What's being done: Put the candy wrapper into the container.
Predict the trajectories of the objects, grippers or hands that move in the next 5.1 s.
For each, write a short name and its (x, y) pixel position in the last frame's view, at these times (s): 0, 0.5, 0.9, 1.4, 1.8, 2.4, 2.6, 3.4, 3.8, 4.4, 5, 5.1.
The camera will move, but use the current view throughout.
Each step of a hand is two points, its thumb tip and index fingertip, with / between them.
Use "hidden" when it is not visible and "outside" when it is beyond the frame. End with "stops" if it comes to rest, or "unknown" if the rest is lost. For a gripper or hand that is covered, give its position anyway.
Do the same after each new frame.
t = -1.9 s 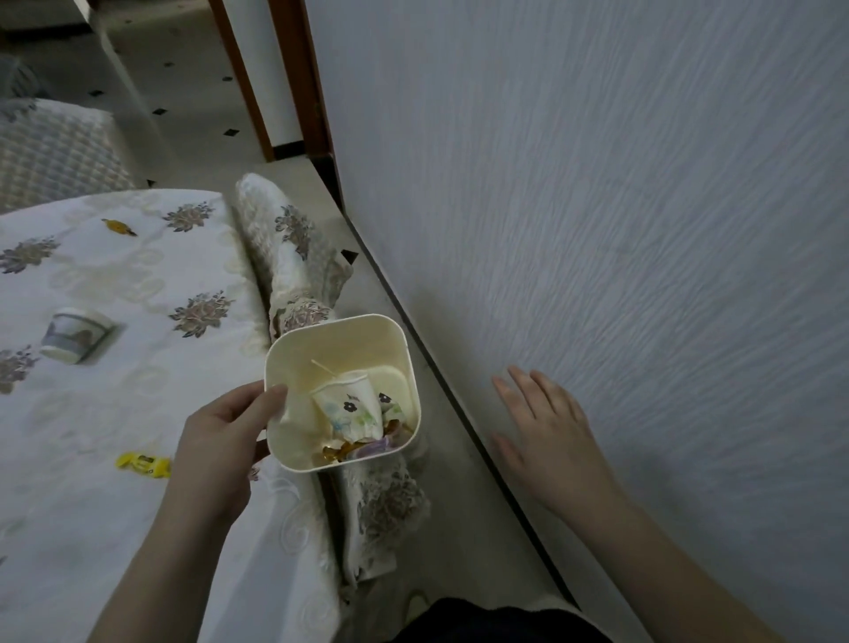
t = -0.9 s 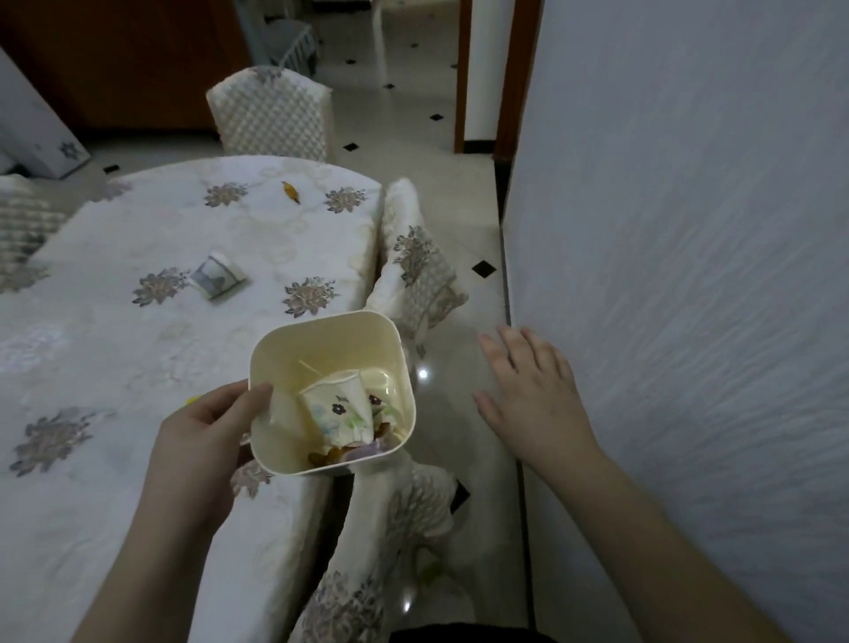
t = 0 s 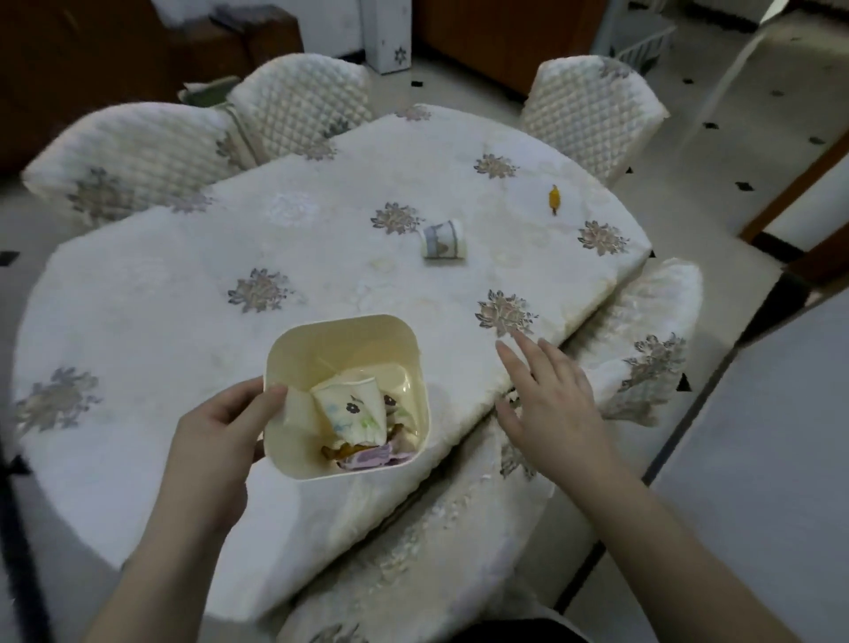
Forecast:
cream plastic container: (346, 396) (319, 414) (330, 425) (321, 417) (326, 417) (346, 409) (360, 402) (406, 377) (425, 339) (511, 319) (594, 266) (604, 261)
yellow candy wrapper: (357, 354) (357, 354) (357, 354) (357, 360) (362, 372) (372, 328) (387, 381) (431, 409) (454, 371) (521, 354) (609, 299) (617, 290)
left hand: (281, 388)/(296, 380) (251, 433)/(268, 417) (273, 461)/(287, 448) (272, 452)/(281, 440) (278, 451)/(284, 442) (295, 432)/(284, 428) (313, 422)/(309, 417) (355, 395)/(361, 387) (374, 350)/(389, 341) (465, 306)/(471, 300) (553, 252)/(570, 245) (562, 247)/(580, 236)
right hand: (501, 402)/(504, 347) (445, 365)/(426, 319) (408, 365)/(380, 330) (377, 364)/(346, 353) (381, 354)/(370, 356) (392, 336)/(381, 329) (391, 383)/(381, 377) (477, 324)/(469, 294) (533, 313)/(532, 278) (622, 333)/(633, 302) (703, 277)/(708, 256) (703, 264)/(700, 246)

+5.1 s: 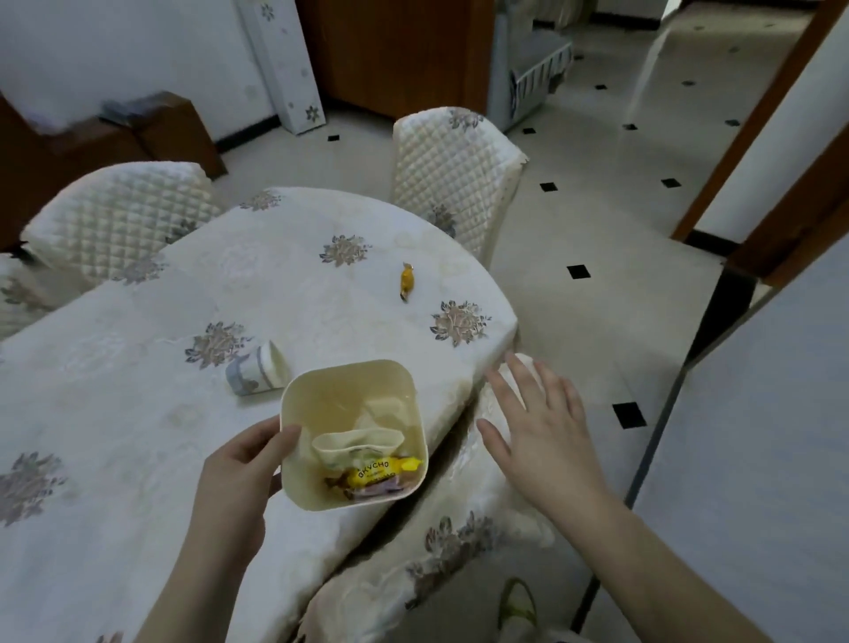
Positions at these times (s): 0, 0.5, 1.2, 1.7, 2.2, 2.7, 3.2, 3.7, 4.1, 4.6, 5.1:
cream plastic container: (354, 435) (329, 407) (201, 483) (222, 454) (208, 459) (210, 463) (241, 451) (264, 444) (277, 453) (284, 439) (342, 404)
yellow candy wrapper: (379, 471) (369, 430) (241, 503) (255, 469) (249, 467) (251, 472) (281, 463) (294, 491) hidden hidden hidden
blue-patterned paper cup: (257, 370) (257, 370) (257, 370) (257, 370) (248, 374) (243, 360) (243, 398) (271, 455) (294, 476) (304, 461) (356, 427)
left hand: (292, 428)/(303, 417) (270, 427)/(281, 416) (134, 528)/(136, 517) (162, 499)/(159, 489) (154, 507)/(155, 497) (156, 515)/(157, 501) (190, 488)/(192, 477) (216, 478)/(217, 473) (215, 491)/(217, 485) (225, 468)/(230, 458) (291, 419)/(297, 408)
right hand: (485, 415)/(496, 374) (447, 343)/(442, 301) (292, 373)/(277, 328) (269, 370)/(247, 334) (254, 387)/(234, 347) (254, 381)/(236, 337) (273, 427)/(209, 369) (291, 458)/(232, 446) (279, 419)/(248, 385) (323, 394)/(302, 349) (404, 357)/(399, 313)

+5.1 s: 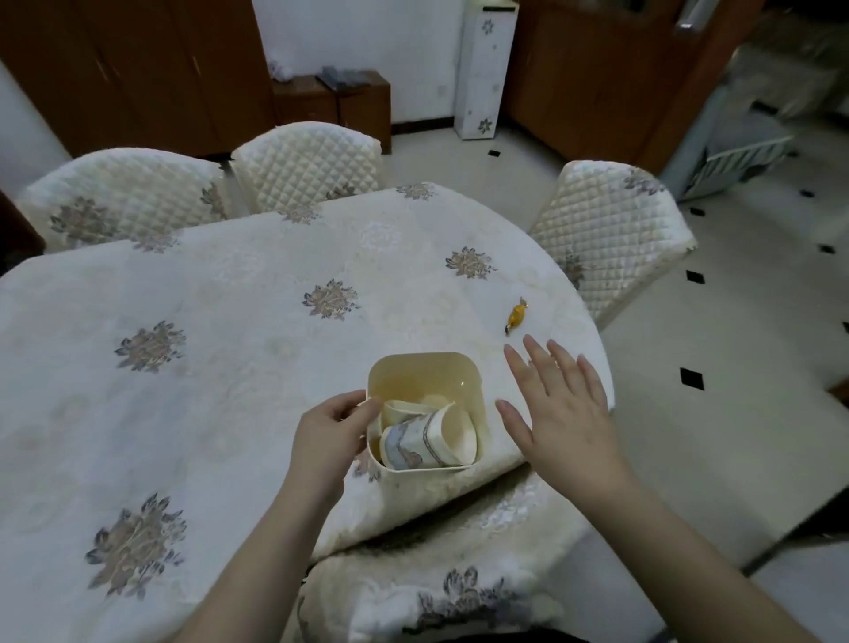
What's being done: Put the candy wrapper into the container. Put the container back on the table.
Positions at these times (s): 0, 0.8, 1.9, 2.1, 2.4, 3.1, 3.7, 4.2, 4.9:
cream plastic container: (426, 412) (597, 346) (558, 290) (539, 276) (515, 281) (525, 320) (537, 321) (547, 314) (558, 310)
blue-patterned paper cup: (428, 439) (601, 370) (564, 310) (547, 295) (527, 297) (536, 333) (547, 335) (558, 330) (569, 325)
gold candy wrapper: (516, 316) (516, 316) (516, 316) (516, 316) (516, 316) (506, 329) (507, 304) (549, 271) (538, 313)
left hand: (378, 403)/(388, 396) (558, 333)/(567, 329) (525, 288)/(539, 279) (507, 276)/(522, 268) (491, 291)/(503, 282) (518, 337)/(510, 333) (529, 341)/(518, 337) (540, 322)/(518, 334) (556, 312)/(528, 333)
right hand: (504, 399)/(515, 354) (701, 364)/(702, 335) (626, 288)/(616, 257) (596, 287)/(581, 256) (558, 284)/(536, 259) (524, 308)/(502, 310) (529, 292)/(516, 293) (577, 257)/(572, 249) (555, 250)/(542, 250)

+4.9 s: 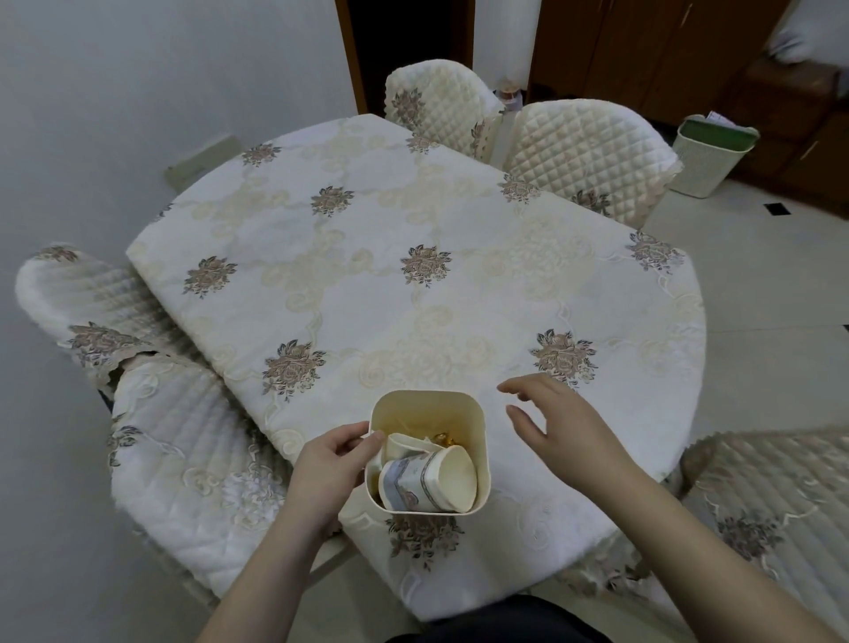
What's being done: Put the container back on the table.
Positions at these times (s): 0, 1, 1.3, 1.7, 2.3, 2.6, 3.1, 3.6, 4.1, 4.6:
cream plastic container: (427, 452) (486, 417) (494, 408) (489, 406) (507, 377) (507, 370) (509, 379) (479, 412) (482, 499) outside
blue-patterned paper cup: (428, 481) (484, 445) (489, 433) (490, 419) (486, 367) (482, 362) (476, 376) (442, 390) (441, 468) (651, 619)
gold candy wrapper: (442, 439) (492, 398) (497, 389) (514, 380) (544, 365) (560, 356) (565, 379) (536, 410) (535, 569) outside
left hand: (383, 435)/(382, 425) (416, 395)/(427, 381) (478, 486)/(433, 364) (459, 460)/(425, 366) (424, 373)/(418, 344) (517, 456)/(437, 353) (503, 446)/(439, 363) (473, 480)/(419, 398) (458, 579)/(411, 450) outside/(605, 547)
right hand: (509, 408)/(498, 389) (503, 418)/(483, 406) (511, 395)/(480, 390) (534, 389)/(504, 400) (532, 423)/(537, 377) (540, 419)/(551, 362) (556, 418)/(560, 357) (533, 448)/(539, 379) (530, 577)/(561, 479) outside

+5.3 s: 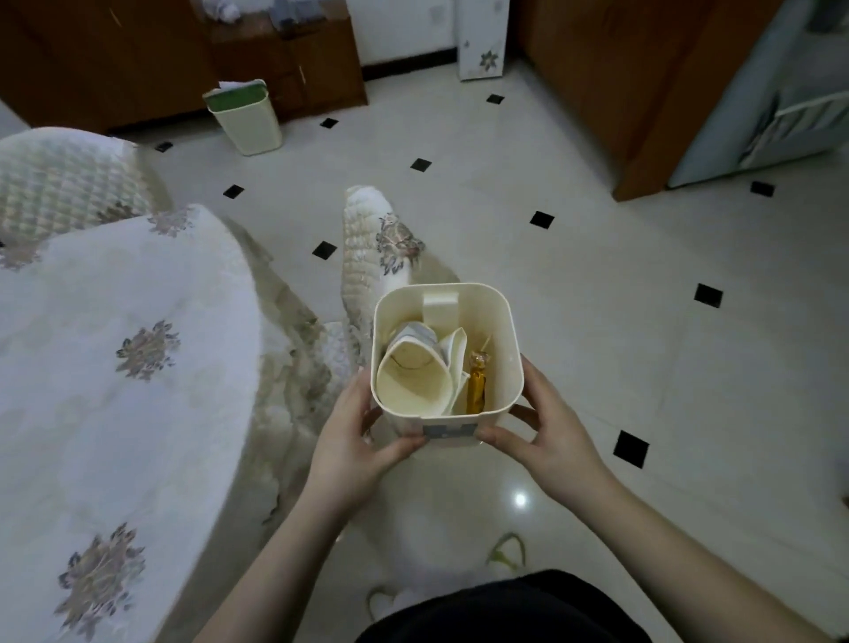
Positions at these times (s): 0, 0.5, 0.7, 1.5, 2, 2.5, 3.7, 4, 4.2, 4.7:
cream plastic container: (447, 361) (514, 312) (520, 269) (510, 134) (506, 80) (422, 73) (274, 49) (223, 74) (189, 105) (141, 166)
blue-patterned paper cup: (414, 373) (486, 319) (493, 275) (490, 140) (488, 86) (407, 79) (272, 58) (222, 84) (190, 116) (145, 178)
gold candy wrapper: (478, 382) (544, 329) (546, 283) (530, 141) (524, 82) (437, 71) (286, 48) (235, 70) (203, 100) (156, 157)
left hand: (425, 438)/(399, 364) (493, 376)/(468, 318) (499, 324)/(475, 280) (501, 181)/(472, 150) (510, 113)/(472, 98) (427, 97)/(396, 97) (270, 59)/(257, 76) (218, 89)/(208, 97) (185, 130)/(173, 135) (144, 194)/(132, 198)
right hand: (474, 424)/(501, 343) (546, 362)/(566, 298) (548, 307)/(566, 255) (537, 150)/(543, 114) (537, 87)/(526, 65) (450, 75)/(434, 54) (290, 28)/(276, 43) (232, 51)/(218, 62) (194, 75)/(179, 88) (139, 130)/(129, 149)

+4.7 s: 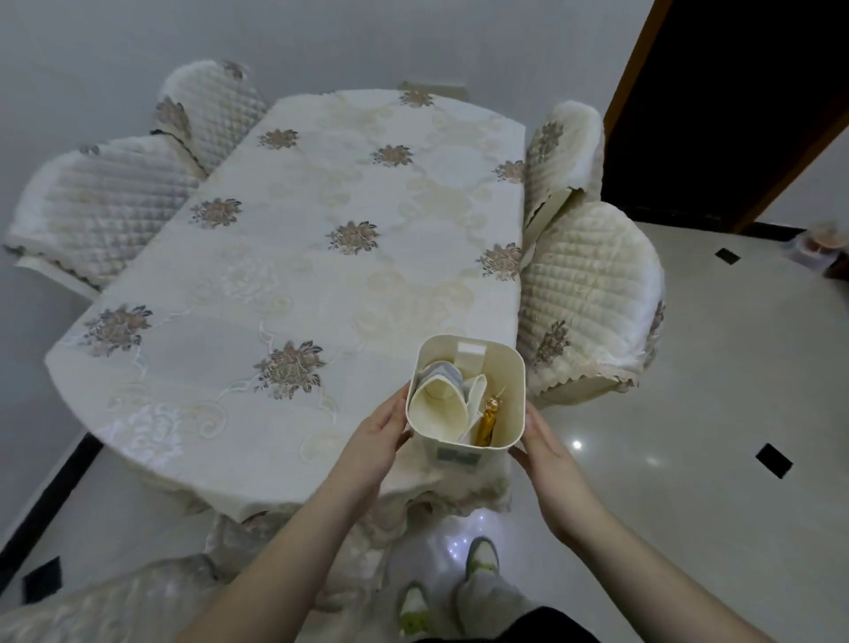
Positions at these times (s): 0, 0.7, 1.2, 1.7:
cream plastic container: (466, 399) (453, 343) (445, 341) (445, 341)
blue-patterned paper cup: (438, 402) (434, 348) (426, 344) (425, 343)
gold candy wrapper: (487, 422) (479, 360) (472, 359) (471, 358)
left hand: (407, 398)/(422, 380) (408, 349)/(419, 338) (399, 352)/(409, 340) (399, 345)/(411, 331)
right hand: (522, 408)/(509, 386) (498, 352)/(486, 336) (488, 353)/(471, 336) (489, 350)/(478, 338)

